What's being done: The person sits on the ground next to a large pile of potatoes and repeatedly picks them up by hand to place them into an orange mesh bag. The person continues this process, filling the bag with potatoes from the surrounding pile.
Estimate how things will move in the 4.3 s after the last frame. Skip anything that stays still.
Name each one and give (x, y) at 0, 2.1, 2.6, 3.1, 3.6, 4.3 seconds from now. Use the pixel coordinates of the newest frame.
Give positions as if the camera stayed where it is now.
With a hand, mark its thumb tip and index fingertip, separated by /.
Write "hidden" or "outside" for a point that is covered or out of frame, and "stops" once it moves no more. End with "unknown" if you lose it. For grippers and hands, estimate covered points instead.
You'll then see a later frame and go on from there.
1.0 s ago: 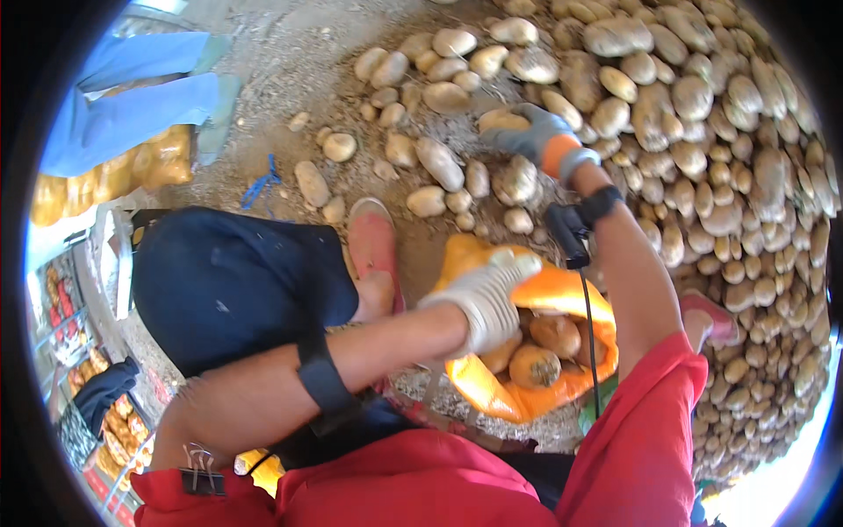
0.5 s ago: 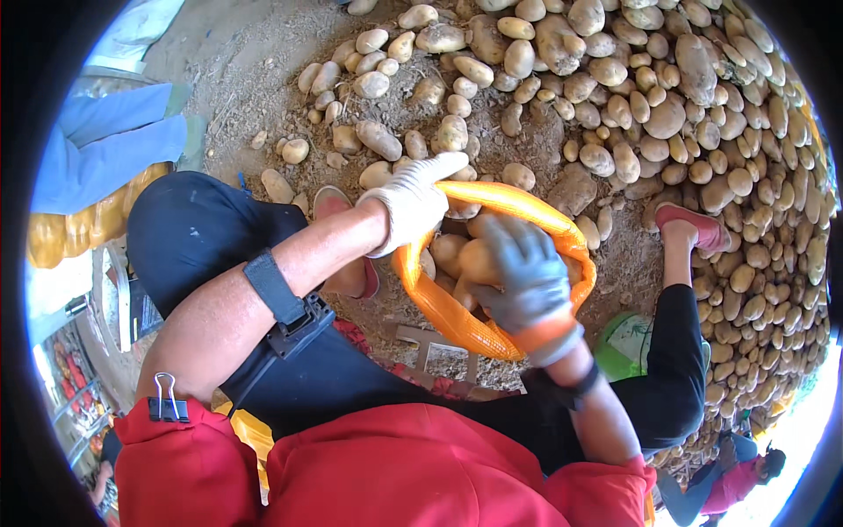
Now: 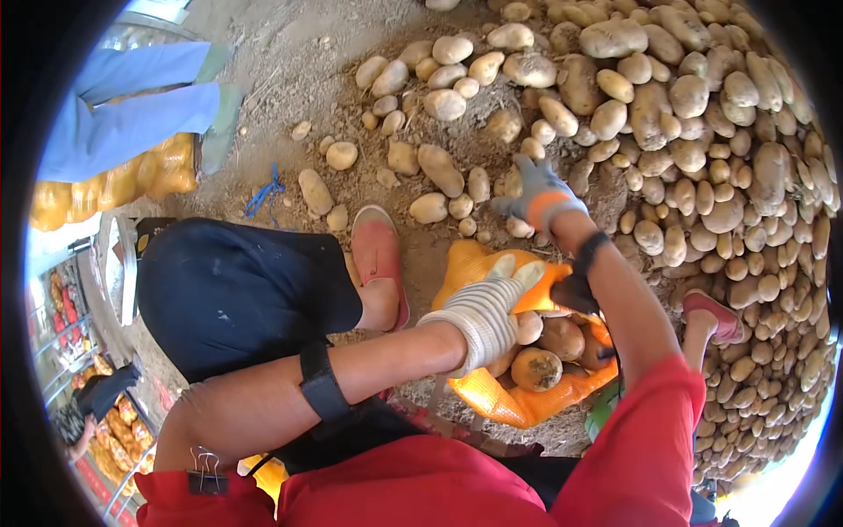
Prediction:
pale round potato: (511, 183) (493, 286) (478, 291) hidden hidden hidden
golden oval potato: (503, 126) (503, 126) (503, 126) (503, 126) (503, 126) (620, 245)
left hand: (504, 302)/(529, 270) (479, 256)/(518, 213) (483, 267)/(512, 221) (471, 282)/(499, 225) (482, 295)/(500, 254) (481, 287)/(500, 245)
right hand: (505, 199)/(524, 158) (486, 304)/(513, 276) (465, 305)/(494, 271) (465, 298)/(485, 268) (526, 155)/(507, 135) (614, 267)/(632, 241)

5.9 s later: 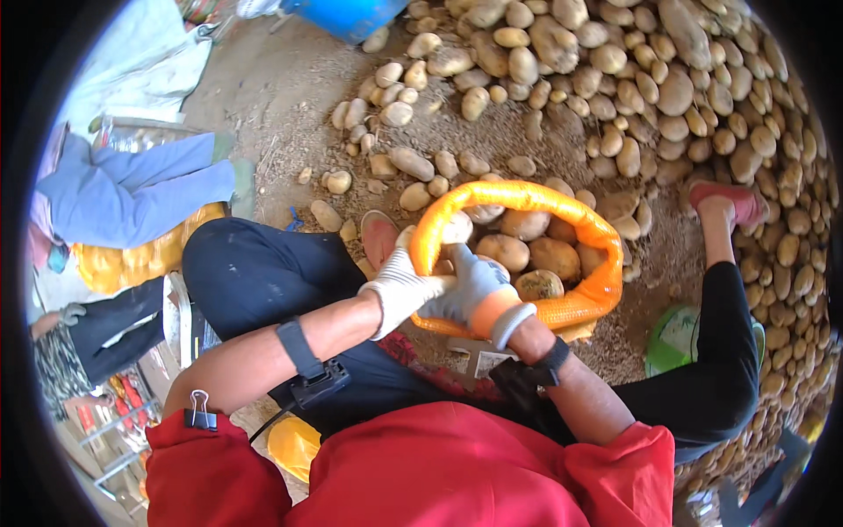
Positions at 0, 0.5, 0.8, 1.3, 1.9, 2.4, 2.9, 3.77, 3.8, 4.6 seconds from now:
orange mesh bag: (515, 257) (499, 252) (500, 250) (513, 251) (484, 248) (484, 257) (498, 245) (503, 252) (502, 254) (514, 291)
long pinkish potato: (411, 163) (400, 162) (414, 135) (478, 234) (476, 245) stops
left hand: (453, 282)/(443, 234) (463, 301)/(429, 233) (459, 299)/(428, 233) (437, 291)/(425, 231) (457, 309)/(440, 250) (465, 297)/(466, 276) (452, 300)/(435, 294) (449, 302)/(431, 283) (447, 304)/(428, 282) (451, 279)/(442, 268)
right hand: (426, 309)/(452, 256) (399, 178)/(415, 151) (399, 122)/(411, 125) (484, 260)/(477, 224) (429, 164)/(434, 163) (375, 137)/(376, 130) (572, 188)/(573, 164) (510, 153)/(513, 126) (512, 173)/(518, 144) (556, 397)/(558, 392)

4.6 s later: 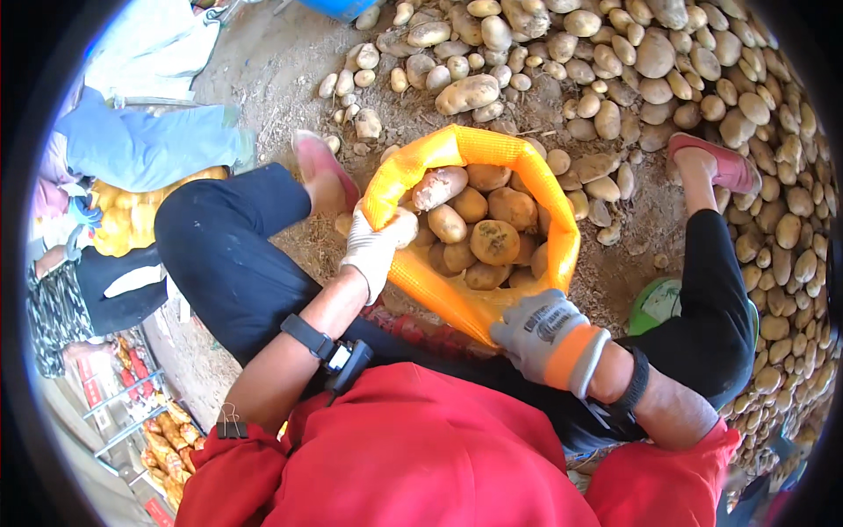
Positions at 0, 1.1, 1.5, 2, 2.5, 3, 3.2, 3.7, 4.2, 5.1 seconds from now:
orange mesh bag: (470, 231) (461, 215) (458, 216) (464, 228) (465, 237) (470, 234) (479, 236) (472, 233) (472, 229) (460, 234)
large knobbly dirty potato: (468, 94) (492, 73) (413, 254) (403, 264) stops
large pale oblong potato: hidden hidden hidden hidden hidden (446, 19) (446, 19) (480, 47) (545, 113) (451, 288)
left hand: (413, 219)/(405, 209) (402, 219)/(397, 206) (393, 227)/(376, 204) (415, 280)/(379, 230) (423, 273)/(373, 228) (421, 294)/(411, 270) (427, 306)/(414, 280) (425, 299)/(407, 271) (418, 284)/(398, 259) (425, 284)/(404, 257)
right hand: (509, 344)/(513, 340) (488, 80)/(496, 50) (422, 286)/(402, 231) (419, 297)/(417, 253) (522, 344)/(514, 329) (463, 137)/(457, 128) (472, 32)/(447, 8) (509, 50)/(490, 37) (604, 90)/(556, 113) (460, 322)/(449, 279)

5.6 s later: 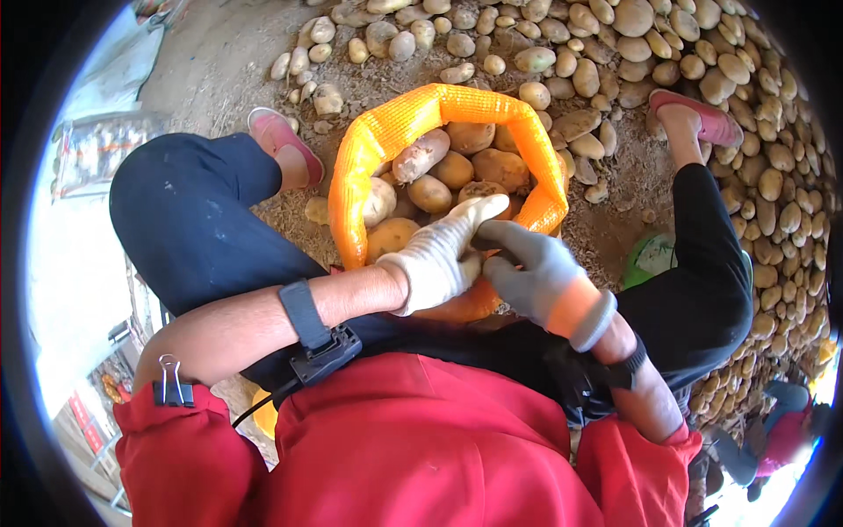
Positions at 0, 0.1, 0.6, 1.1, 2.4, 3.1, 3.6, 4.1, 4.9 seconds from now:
orange mesh bag: (445, 198) (443, 198) (462, 224) (466, 213) (459, 224) (456, 218) (452, 215) (455, 216) (476, 220)
large pale oblong potato: (470, 267) hidden hidden hidden (449, 265) stops
large long dirt-patched potato: hidden hidden hidden hidden (426, 24) (467, 235) (499, 252) (527, 269) (513, 256)
left hand: (476, 257)/(494, 198) (472, 262)/(489, 200) (473, 256)/(487, 221) (503, 314)/(519, 262) (488, 337)/(513, 296) (510, 340)/(531, 312) (476, 332)/(489, 312) (532, 250)/(534, 202) (516, 250)/(522, 234)
right hand: (487, 259)/(482, 233) (529, 251)/(540, 237) (581, 288)/(552, 328) (576, 281)/(548, 312) (489, 28)/(466, 13) (489, 286)/(470, 254) (521, 286)/(510, 251) (536, 241)/(546, 221) (573, 244)/(572, 221)

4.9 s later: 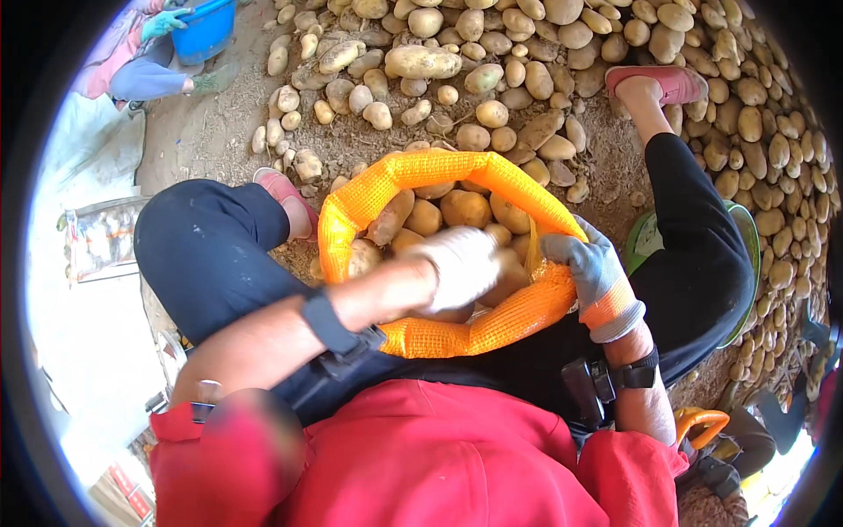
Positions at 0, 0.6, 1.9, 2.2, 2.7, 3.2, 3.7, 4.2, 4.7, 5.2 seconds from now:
orange mesh bag: (450, 253) (426, 247) (397, 203) (410, 211) (428, 220) (398, 232) (396, 216) (398, 232) (407, 208) (404, 186)
large speckled yellow potato: (423, 62) (423, 62) (407, 64) (462, 99) (498, 127) (371, 193) (355, 157) (374, 182) (364, 185) (364, 185)
left hand: (497, 271)/(502, 255) (323, 175)/(366, 128) (352, 137)/(370, 92) (360, 129)/(373, 93) (379, 119)/(393, 123) (348, 137)/(359, 109) (336, 126)/(352, 82) (359, 149)/(383, 82) (358, 139)/(351, 73) (374, 175)/(386, 126)
right hand: (545, 253)/(542, 231) (527, 249)/(531, 226) (420, 80)/(418, 38) (445, 93)/(460, 73) (545, 87)/(488, 106) (392, 212)/(357, 180) (331, 180)/(349, 135) (386, 147)/(386, 121) (452, 128)/(442, 105) (422, 73)/(409, 62)

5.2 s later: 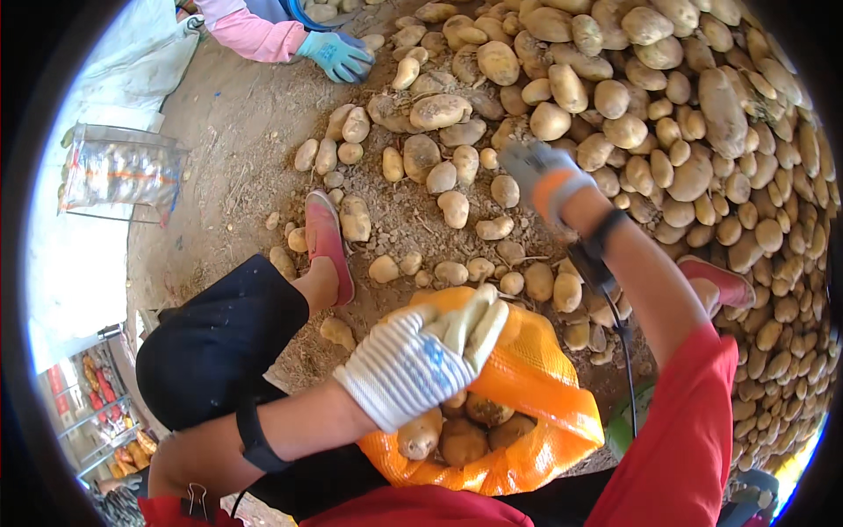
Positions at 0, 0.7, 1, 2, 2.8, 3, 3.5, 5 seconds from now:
orange mesh bag: (481, 393) (474, 401) (482, 410) (489, 410) (463, 380) (462, 379) (454, 396) (470, 393)
large lumpy tan potato: hidden hidden (592, 205) (626, 424) (481, 301) (482, 294) (491, 321) (491, 321)
left hand: (449, 353)/(482, 302) (458, 359)/(474, 333) (436, 348)/(478, 301) (475, 338)/(513, 258) (442, 303)/(438, 281) (450, 306)/(449, 277) (495, 329)/(475, 307) (491, 319)/(488, 307)
right hand: (517, 181)/(508, 159) (550, 177)/(548, 161) (608, 261)/(633, 243) (631, 476)/(679, 356) (476, 337)/(491, 290) (475, 327)/(486, 278) (519, 375)/(553, 317) (621, 193)/(629, 183)

